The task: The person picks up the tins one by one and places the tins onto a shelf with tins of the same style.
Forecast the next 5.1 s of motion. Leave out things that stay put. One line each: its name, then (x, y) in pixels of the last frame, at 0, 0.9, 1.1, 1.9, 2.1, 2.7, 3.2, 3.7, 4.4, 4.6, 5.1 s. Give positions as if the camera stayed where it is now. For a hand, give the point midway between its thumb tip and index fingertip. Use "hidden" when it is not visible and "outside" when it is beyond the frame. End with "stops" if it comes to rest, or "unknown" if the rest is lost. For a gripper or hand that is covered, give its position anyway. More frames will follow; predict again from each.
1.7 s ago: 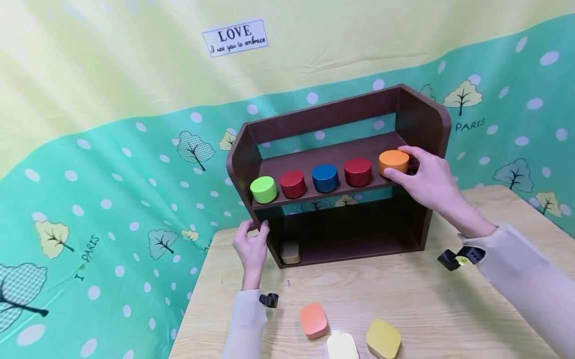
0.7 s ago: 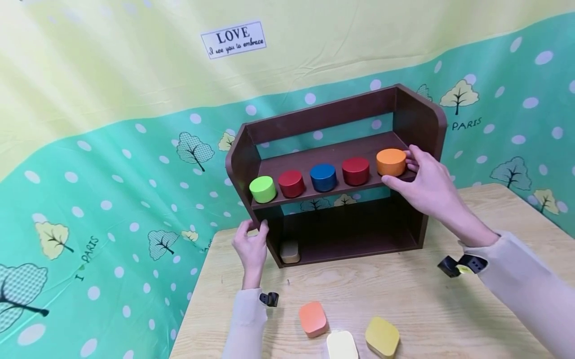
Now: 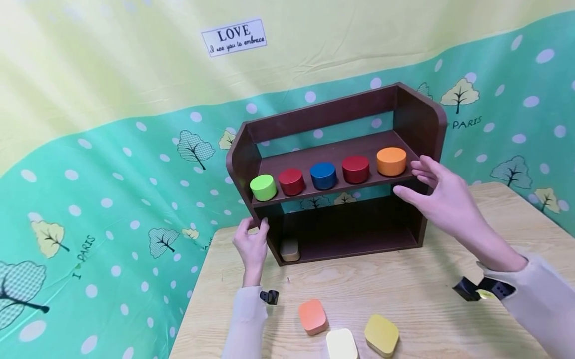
right hand: (407, 169) (402, 208) (400, 218) (386, 255) (381, 264) (374, 295) (375, 320) (375, 331) (379, 342) stops

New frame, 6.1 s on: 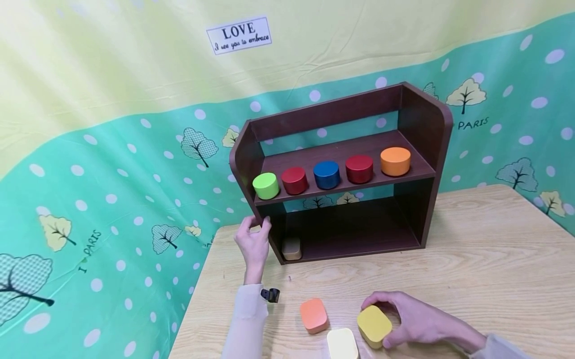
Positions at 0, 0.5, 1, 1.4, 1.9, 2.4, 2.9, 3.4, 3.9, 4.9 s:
yellow square tin: (375, 326) (367, 316) (359, 306) (353, 298) (348, 286) (341, 272) (332, 260) (323, 252) (320, 248) (317, 246)
right hand: (372, 333) (364, 322) (355, 310) (348, 301) (343, 289) (335, 276) (327, 263) (320, 254) (316, 250) (314, 247)

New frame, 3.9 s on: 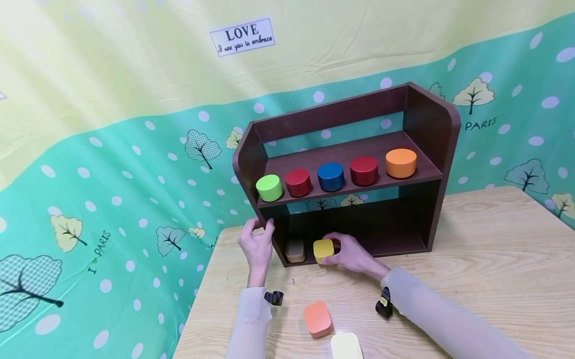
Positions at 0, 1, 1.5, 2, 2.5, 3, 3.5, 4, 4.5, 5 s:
right hand: (320, 252) (318, 249) (325, 248) (333, 253) (343, 270) (349, 287) (353, 309) (354, 331) (350, 341) (344, 353)

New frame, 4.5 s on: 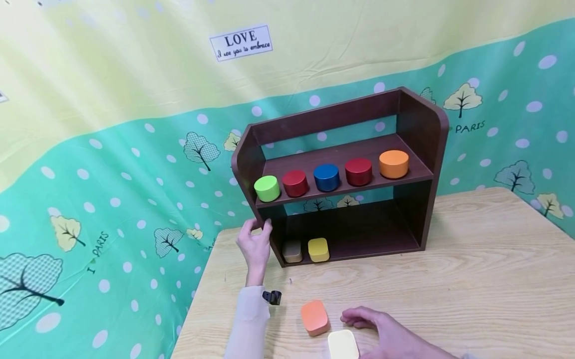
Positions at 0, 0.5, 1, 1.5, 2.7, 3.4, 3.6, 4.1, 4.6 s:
yellow square tin: (343, 346) (343, 346) (342, 346) (342, 346) (347, 333) (347, 305) (347, 296) (348, 280) (347, 268)
right hand: (346, 337) (340, 348) (336, 350) (335, 349) (342, 338) (342, 308) (341, 297) (342, 281) (342, 270)

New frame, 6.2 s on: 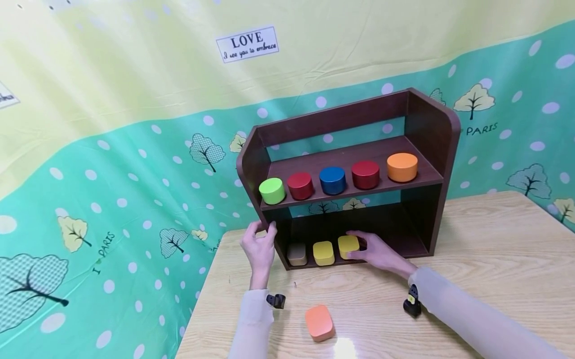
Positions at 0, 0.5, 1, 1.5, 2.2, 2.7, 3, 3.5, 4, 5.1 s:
right hand: (344, 245) (343, 242) (343, 241) (343, 241) (348, 242) (341, 260) (336, 270) (332, 288) (328, 302) (321, 322)

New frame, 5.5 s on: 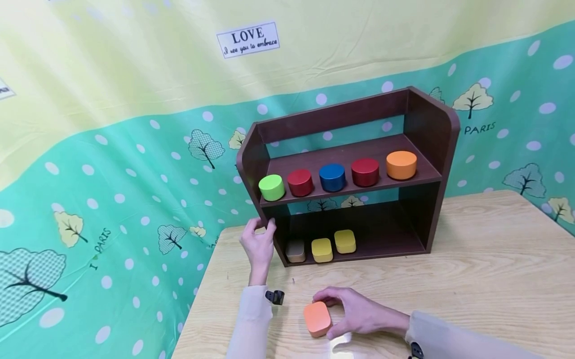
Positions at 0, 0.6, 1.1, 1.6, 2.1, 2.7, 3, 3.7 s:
orange square tin: (317, 319) (317, 318) (319, 319) (328, 316) (339, 306) (350, 289) (355, 281) (364, 265)
right hand: (317, 321) (311, 324) (313, 325) (321, 322) (333, 311) (343, 291) (348, 283) (358, 267)

